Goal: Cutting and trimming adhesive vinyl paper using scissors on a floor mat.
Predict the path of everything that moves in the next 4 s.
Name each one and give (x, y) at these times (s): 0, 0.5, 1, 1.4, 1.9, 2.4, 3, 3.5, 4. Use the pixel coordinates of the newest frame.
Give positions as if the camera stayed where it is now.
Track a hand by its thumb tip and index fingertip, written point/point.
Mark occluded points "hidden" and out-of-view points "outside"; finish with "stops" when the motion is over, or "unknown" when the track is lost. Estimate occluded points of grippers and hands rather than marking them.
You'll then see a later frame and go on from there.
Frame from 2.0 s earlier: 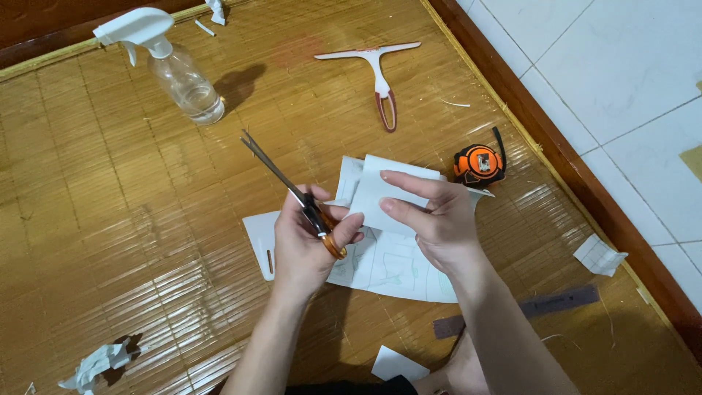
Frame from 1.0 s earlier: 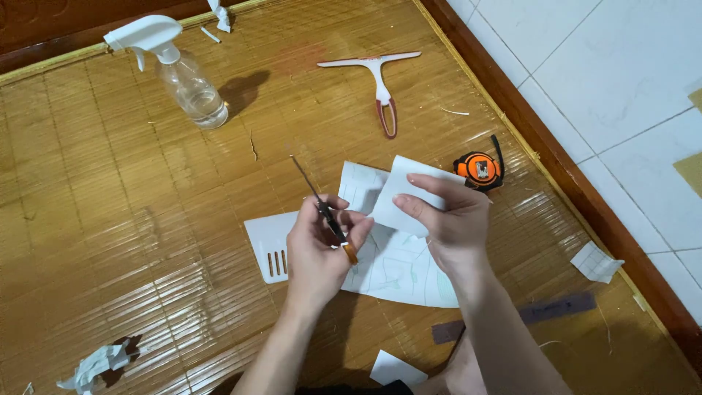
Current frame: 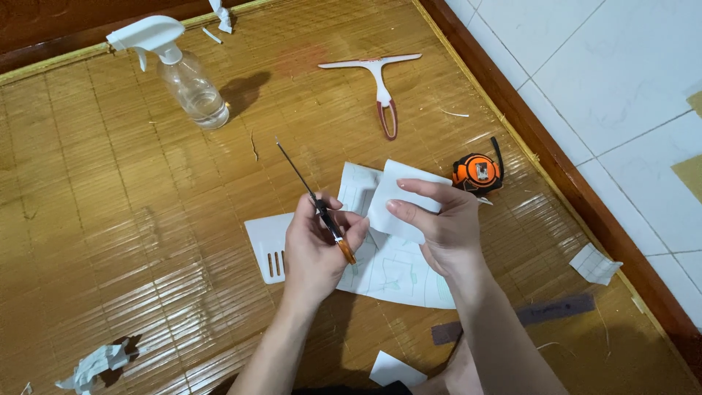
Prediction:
scissors with black and amber handles: (317, 202) (330, 208) (330, 212) (330, 211) (326, 215) (307, 207) (372, 233) stops
small folded white vinyl piece: (406, 202) (399, 204) (394, 204) (396, 203) (394, 203) (403, 199) (431, 183) stops
left hand: (368, 227)/(342, 208) (382, 237)/(347, 214) (384, 239)/(348, 214) (382, 236)/(350, 215) (375, 235)/(347, 220) (358, 222)/(339, 211) (386, 270)/(373, 251) stops
right hand: (382, 206)/(401, 178) (379, 206)/(396, 181) (372, 212)/(388, 186) (371, 216)/(388, 187) (372, 218)/(386, 184) (376, 216)/(392, 181) (399, 200)/(418, 170) stops

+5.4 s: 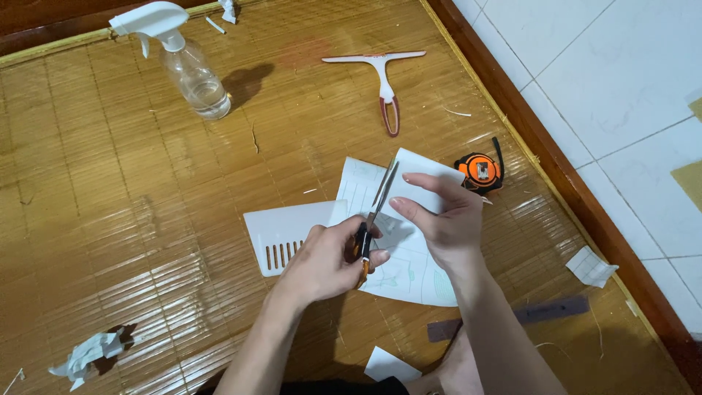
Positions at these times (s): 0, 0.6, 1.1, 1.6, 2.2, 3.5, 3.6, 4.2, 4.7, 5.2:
scissors with black and amber handles: (370, 222) (363, 221) (360, 228) (359, 228) (355, 226) (303, 191) (309, 193) (311, 184) (299, 183) (303, 184)
small folded white vinyl piece: (418, 189) (408, 196) (395, 209) (392, 213) (390, 216) (410, 221) (407, 228) (390, 241) (383, 242) (414, 200)
left hand: (387, 257)/(378, 243) (378, 252)/(372, 244) (375, 250)/(370, 251) (374, 248)/(368, 247) (371, 246)/(364, 248) (360, 212)/(343, 189) (368, 217)/(351, 193) (357, 214)/(342, 206) (352, 210)/(330, 204) (352, 206)/(342, 191)
right hand: (388, 199)/(405, 174) (380, 207)/(392, 179) (377, 221)/(383, 198) (375, 226)/(379, 203) (374, 228)/(375, 206) (395, 237)/(408, 220) (410, 253)/(413, 219) (461, 252)/(386, 178) (397, 231)/(432, 250) (379, 225)/(426, 185)

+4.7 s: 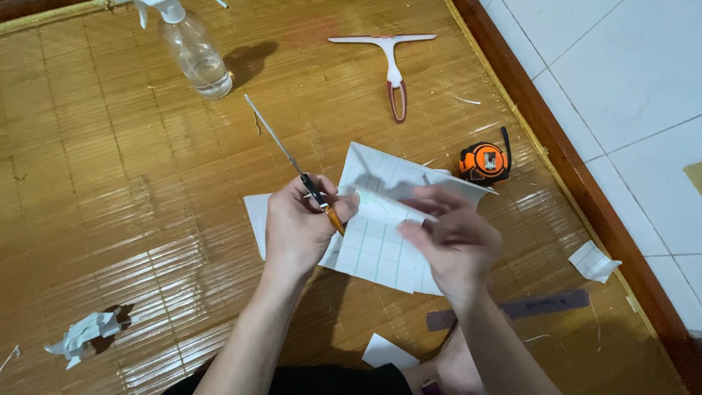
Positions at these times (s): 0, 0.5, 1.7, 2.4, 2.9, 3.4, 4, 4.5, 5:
scissors with black and amber handles: (301, 173) (304, 175) (310, 184) (306, 179) (293, 180) (300, 173) (295, 171) (291, 172) (290, 173)
small folded white vinyl piece: (387, 238) (422, 195) (385, 227) (390, 210) (378, 207) (377, 196) stops
left hand: (355, 203)/(333, 196) (356, 200)/(346, 182) (361, 212)/(344, 196) (359, 208)/(335, 188) (351, 197)/(322, 186) (350, 209)/(316, 182) (344, 197)/(312, 181) stops
right hand: (402, 227)/(438, 247) (384, 220)/(435, 180) (388, 221)/(398, 186) (395, 194)/(406, 179) (402, 183)/(392, 186) (406, 182)/(393, 197) (401, 182)/(398, 210) (408, 181)/(402, 208) (411, 181)/(399, 204)

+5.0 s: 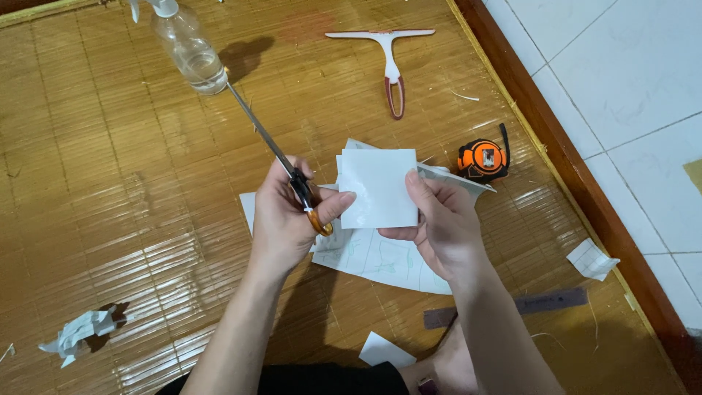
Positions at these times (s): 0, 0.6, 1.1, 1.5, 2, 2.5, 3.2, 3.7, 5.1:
scissors with black and amber handles: (288, 168) (316, 173) (299, 171) (309, 172) (298, 175) (287, 177) (281, 173) (288, 171) (266, 177)
small folded white vinyl piece: (378, 189) (366, 187) (387, 191) (394, 195) (399, 198) (397, 198) (387, 218) (386, 223) (383, 213)
left hand: (348, 198)/(309, 176) (365, 200)/(318, 180) (357, 197)/(317, 180) (363, 208)/(326, 185) (362, 204)/(322, 183) (362, 212)/(323, 187) (350, 205)/(310, 184) (351, 201)/(311, 183) (347, 194)/(299, 184)
right hand: (410, 176)/(398, 199) (377, 202)/(379, 189) (395, 222)/(414, 151) (397, 195)/(409, 177) (386, 194)/(401, 181) (389, 198)/(401, 188) (376, 214)/(374, 200) (379, 218)/(371, 211) (387, 213)/(373, 193)

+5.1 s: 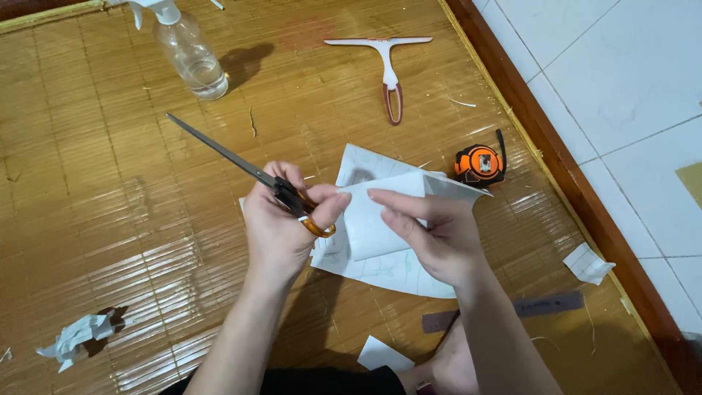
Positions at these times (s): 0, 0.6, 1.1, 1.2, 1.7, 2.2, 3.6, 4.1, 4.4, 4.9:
scissors with black and amber handles: (268, 180) (275, 182) (296, 176) (296, 177) (316, 178) (331, 219) (338, 225) (338, 225) (340, 223) (336, 213)
small folded white vinyl piece: (383, 215) (385, 212) (390, 208) (391, 209) (398, 207) (408, 198) (406, 203) (399, 210) (393, 218) (385, 225)
left hand: (347, 197)/(300, 187) (354, 199)/(309, 191) (355, 202)/(318, 188) (354, 203)/(318, 190) (343, 217)/(323, 198) (328, 260)/(321, 252) (336, 264)/(325, 259) (337, 264)/(329, 259) (338, 261)/(330, 258) (339, 248)/(335, 246)
right hand: (387, 216)/(372, 195) (377, 209)/(369, 191) (384, 211)/(372, 197) (385, 213)/(373, 199) (396, 213)/(383, 200) (402, 205)/(391, 189) (401, 208)/(389, 197) (390, 217)/(375, 205) (382, 223)/(366, 213) (382, 222)/(366, 215)

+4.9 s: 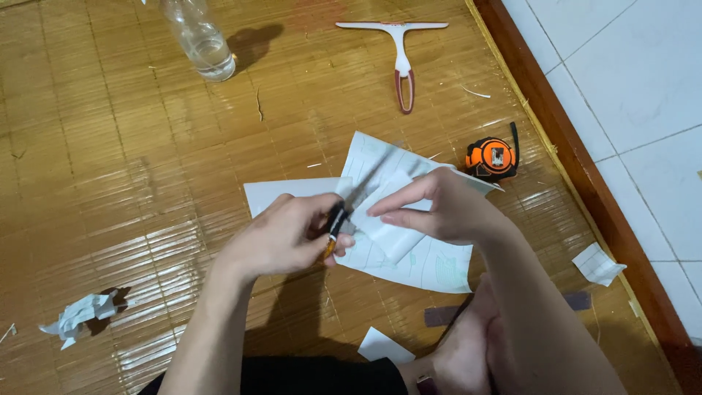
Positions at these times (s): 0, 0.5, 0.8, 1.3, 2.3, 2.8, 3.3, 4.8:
scissors with black and amber handles: (346, 204) (388, 214) (396, 220) (396, 217) (392, 213) (393, 216) (392, 214) (380, 201)
small folded white vinyl piece: (396, 217) (471, 152) (479, 153) (474, 152) (474, 152) (470, 153) (469, 153) (435, 167)
left hand: (349, 239)/(344, 238) (397, 251)/(392, 236) (405, 259)/(400, 238) (405, 255)/(398, 237) (406, 252)/(392, 243) (408, 255)/(393, 250) (407, 251)/(395, 244) (392, 231)/(392, 222)
right hand: (393, 214)/(377, 206) (447, 170)/(475, 129) (446, 170)/(481, 129) (441, 164)/(479, 129) (440, 164)/(477, 128) (442, 165)/(475, 130) (442, 165)/(474, 131) (398, 177)/(438, 142)

